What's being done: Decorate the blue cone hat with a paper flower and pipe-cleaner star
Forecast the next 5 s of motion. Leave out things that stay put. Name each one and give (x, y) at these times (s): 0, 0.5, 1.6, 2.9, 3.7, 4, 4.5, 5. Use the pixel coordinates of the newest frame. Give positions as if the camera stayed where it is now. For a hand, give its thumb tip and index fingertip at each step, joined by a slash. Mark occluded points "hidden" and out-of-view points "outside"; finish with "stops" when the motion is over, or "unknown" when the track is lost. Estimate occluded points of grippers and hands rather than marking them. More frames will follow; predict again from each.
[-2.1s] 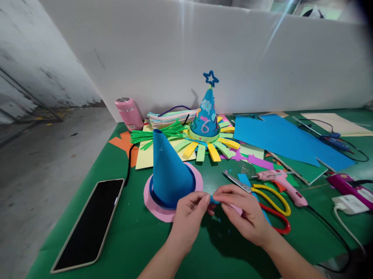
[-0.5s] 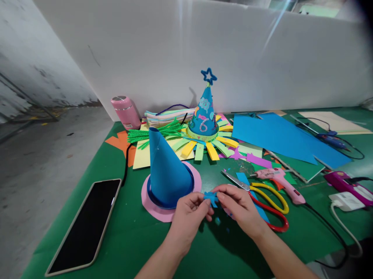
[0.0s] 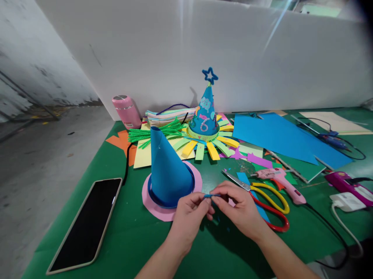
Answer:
left hand: (213, 199)/(215, 205) (210, 202)/(214, 206) (214, 202)/(222, 204) (211, 197)/(216, 199) (208, 200)/(214, 197) (206, 200)/(211, 195) (207, 199)/(210, 192) (211, 195)/(214, 196)
right hand: (215, 199)/(210, 199) (218, 204)/(207, 199) (221, 199)/(211, 193) (213, 194)/(212, 196) (213, 198)/(208, 196) (212, 203)/(206, 193) (210, 215)/(203, 191) (260, 201)/(257, 192)

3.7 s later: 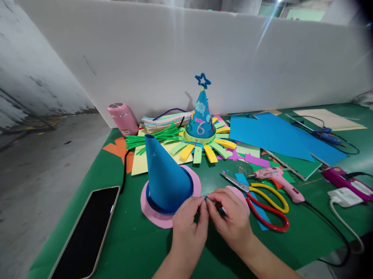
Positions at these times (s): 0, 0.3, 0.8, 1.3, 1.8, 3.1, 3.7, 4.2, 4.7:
small blue paper flower: (206, 198) (205, 199) (202, 196) (210, 199) (211, 200) (214, 205) (214, 206) (215, 207) (217, 209)
red and yellow scissors: (254, 194) (254, 194) (254, 194) (253, 193) (254, 192) (249, 220) stops
left hand: (206, 204)/(212, 200) (204, 204)/(209, 199) (205, 203)/(207, 196) (209, 199)/(212, 199) (210, 201)/(213, 200) (213, 210)/(220, 204) (213, 209)/(220, 210) (215, 209)/(223, 212) (217, 208)/(226, 209)
right hand: (211, 202)/(206, 200) (210, 207)/(203, 198) (209, 220)/(201, 195) (259, 202)/(255, 193) (270, 196)/(266, 195) (260, 251)/(246, 209) (258, 240)/(245, 205) (257, 240)/(246, 210) (258, 239)/(247, 220)

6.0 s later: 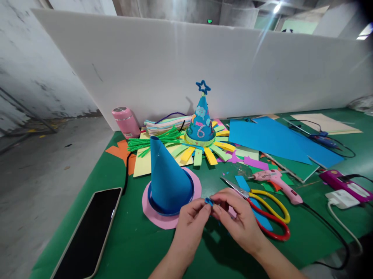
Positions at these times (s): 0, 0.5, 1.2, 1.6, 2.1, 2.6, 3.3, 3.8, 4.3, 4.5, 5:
small blue paper flower: (209, 201) (212, 202) (213, 201) (212, 202) (214, 207) (212, 203) (210, 199) (193, 155) (161, 128) (152, 130) (156, 126)
left hand: (213, 205)/(220, 213) (212, 206)/(216, 217) (216, 210)/(215, 206) (218, 208)/(218, 208) (215, 205)/(217, 214) (212, 201)/(213, 211) (210, 203)/(210, 203) (170, 158)/(146, 140) (173, 144)/(172, 153) (170, 147)/(169, 152) (163, 145)/(172, 143)
right hand: (216, 208)/(211, 202) (217, 193)/(217, 204) (217, 197)/(216, 206) (218, 202)/(216, 210) (219, 200)/(217, 210) (216, 203)/(216, 202) (213, 198)/(214, 204) (199, 157)/(199, 156) (176, 134)/(166, 128) (167, 134)/(154, 130) (170, 131)/(157, 124)

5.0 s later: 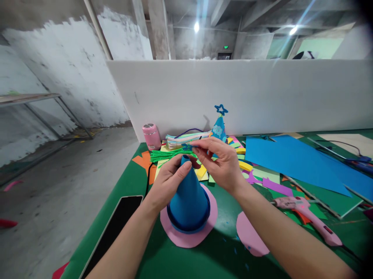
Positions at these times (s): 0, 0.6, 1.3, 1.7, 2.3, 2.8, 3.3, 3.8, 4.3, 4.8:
small blue paper flower: (187, 147) (184, 153) (186, 154) (186, 157) stops
left hand: (191, 163)/(197, 161) (186, 163)/(193, 157) (188, 163)/(191, 170) (189, 162)/(197, 163) (188, 167)/(185, 149) (190, 168)/(189, 156) (190, 167)/(190, 155) (188, 168)/(187, 155) (182, 156)/(186, 155) (183, 163)/(187, 159)
right hand: (197, 152)/(189, 146) (193, 158)/(186, 153) (193, 159)/(187, 153) (196, 159)/(183, 154) (199, 161)/(184, 157) (199, 164)/(186, 160) (199, 166)/(187, 164) (197, 167)/(187, 166) (197, 167)/(187, 166) (195, 170)/(187, 164)

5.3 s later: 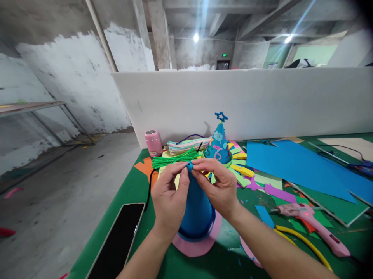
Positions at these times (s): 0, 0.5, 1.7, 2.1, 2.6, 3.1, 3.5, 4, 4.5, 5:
small blue paper flower: (190, 166) (192, 167) (192, 159) (225, 186) (222, 218) (207, 194) (202, 184) (202, 188) stops
pink hot glue gun: (305, 213) (305, 213) (305, 213) (305, 213) (305, 213) (295, 196) (278, 166) (247, 158) stops
left hand: (187, 172)/(189, 166) (189, 164)/(189, 162) (191, 168)/(195, 155) (211, 194)/(227, 180) (211, 221)/(222, 213) (198, 199)/(207, 192) (202, 188)/(210, 184) (199, 191)/(208, 187) stops
right hand: (196, 173)/(193, 170) (195, 173)/(197, 168) (200, 160)/(195, 156) (247, 183)/(243, 171) (325, 232)/(322, 219) unknown

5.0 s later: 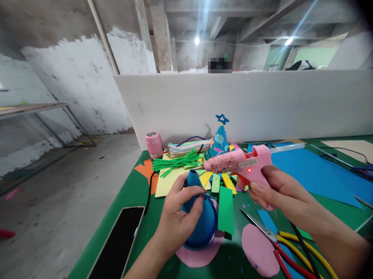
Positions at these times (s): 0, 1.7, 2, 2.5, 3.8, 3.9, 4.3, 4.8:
pink hot glue gun: (249, 164) hidden (237, 157) (232, 159) (246, 161) (245, 162) (244, 160) hidden

